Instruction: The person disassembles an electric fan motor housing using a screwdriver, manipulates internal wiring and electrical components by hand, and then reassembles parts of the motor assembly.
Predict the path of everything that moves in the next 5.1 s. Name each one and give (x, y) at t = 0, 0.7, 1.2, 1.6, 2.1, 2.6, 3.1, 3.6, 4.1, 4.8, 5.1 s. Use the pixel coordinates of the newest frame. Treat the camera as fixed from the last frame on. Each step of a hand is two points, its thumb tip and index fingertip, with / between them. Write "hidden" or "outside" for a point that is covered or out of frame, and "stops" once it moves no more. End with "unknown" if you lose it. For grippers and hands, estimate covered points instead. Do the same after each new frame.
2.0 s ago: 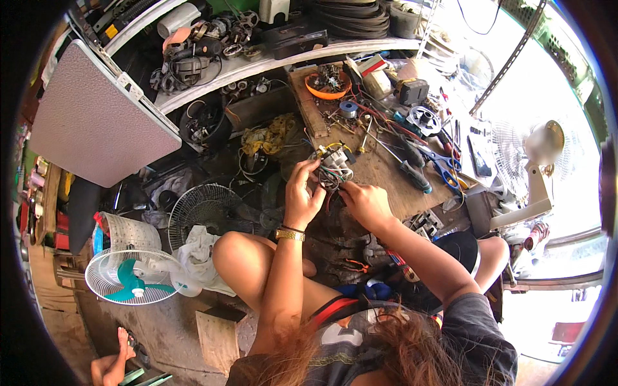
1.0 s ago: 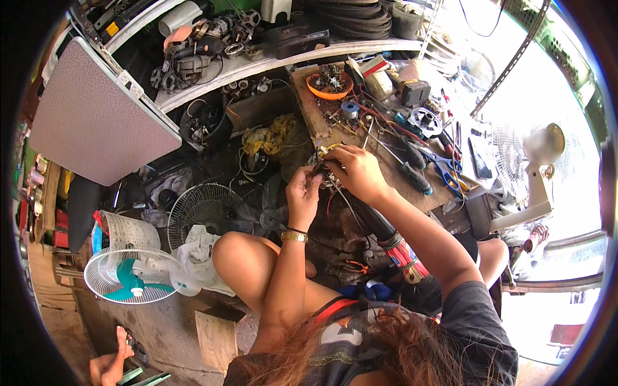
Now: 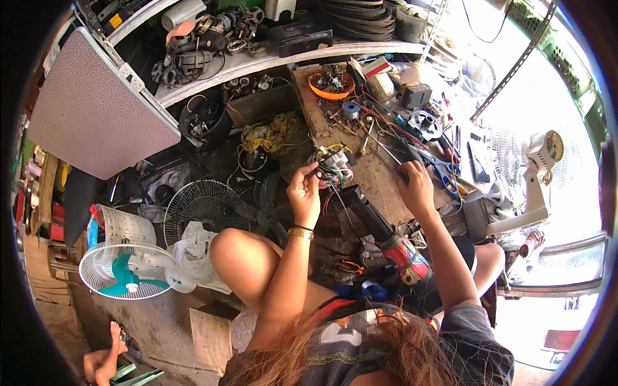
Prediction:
gray power cord with blue and brown wire ends: (334, 190) (332, 188) (325, 177) (335, 189) (336, 186) (335, 184) (336, 183) (337, 184) stops
right hand: (399, 176)/(402, 172) (336, 180)/(334, 167) (332, 189)/(340, 180) (320, 169)/(322, 162) (343, 179)/(340, 173) (323, 159)/(320, 155) (329, 164)/(323, 156) (323, 162)/(320, 154) (336, 166)/(339, 160) (341, 177)/(343, 170) (337, 176)/(339, 172)

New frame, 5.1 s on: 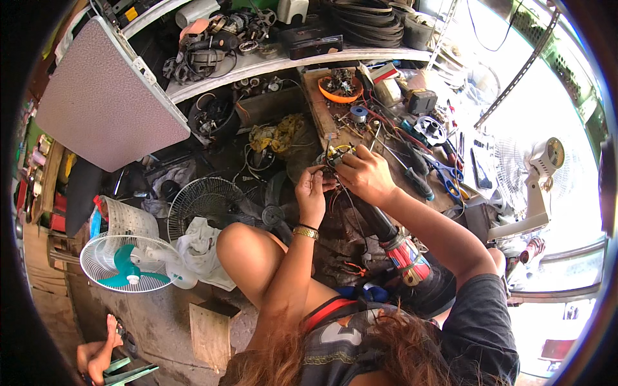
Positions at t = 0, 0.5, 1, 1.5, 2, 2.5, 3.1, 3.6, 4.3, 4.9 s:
gray power cord with blue and brown wire ends: (344, 188) (345, 190) (338, 181) (336, 179) (341, 184) (335, 177) (340, 186) (335, 174) (343, 185) (340, 181)
fan motor assembly with wiring: (337, 159) (335, 160) (340, 170) (339, 169) (339, 162) (336, 162) (335, 161) (337, 159) (334, 161) (342, 171)
left hand: (318, 170)/(324, 166) (324, 174)/(323, 162) (337, 176)/(324, 164) (339, 176)/(317, 162) (319, 170)/(316, 166) (314, 169)/(316, 164) (322, 166)/(327, 162) (322, 166)/(327, 163) stops
right hand: (343, 177)/(345, 173) (342, 178)/(343, 174) (328, 158)/(312, 153) (325, 161)/(319, 160) (352, 186)/(356, 180) (344, 192)/(347, 186) (341, 171)/(338, 164) (344, 176)/(340, 166) (336, 170)/(339, 162) (326, 155)/(328, 147)

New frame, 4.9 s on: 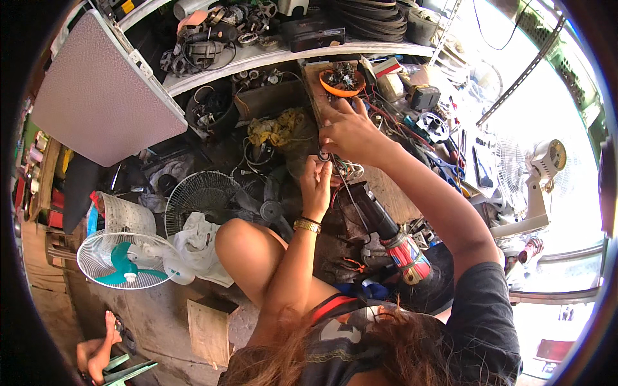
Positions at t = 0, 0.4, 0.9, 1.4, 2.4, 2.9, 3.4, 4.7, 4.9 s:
gray power cord with blue and brown wire ends: (341, 178) (340, 177) (341, 179) (341, 181) (337, 168) (339, 178) (340, 176) (314, 149) (313, 150)
fan motor assembly with wiring: (343, 167) (340, 167) (335, 158) (336, 155) (342, 157) (338, 167) (338, 169) (342, 162) (341, 163)
left hand: (327, 161)/(328, 158) (326, 160)/(332, 162) (325, 165)/(328, 154) (337, 164)/(340, 159) (336, 170)/(334, 160) (327, 165)/(329, 155) (328, 162)/(334, 161) (312, 156)/(323, 152) (312, 157)/(325, 154)
right hand: (326, 150)/(329, 142) (336, 159)/(337, 159) (340, 167)/(345, 164) (342, 169)/(343, 167) (346, 195)/(348, 190) (319, 152)/(324, 154) (313, 146)/(320, 153) (343, 205)/(348, 189) (341, 205)/(344, 190)

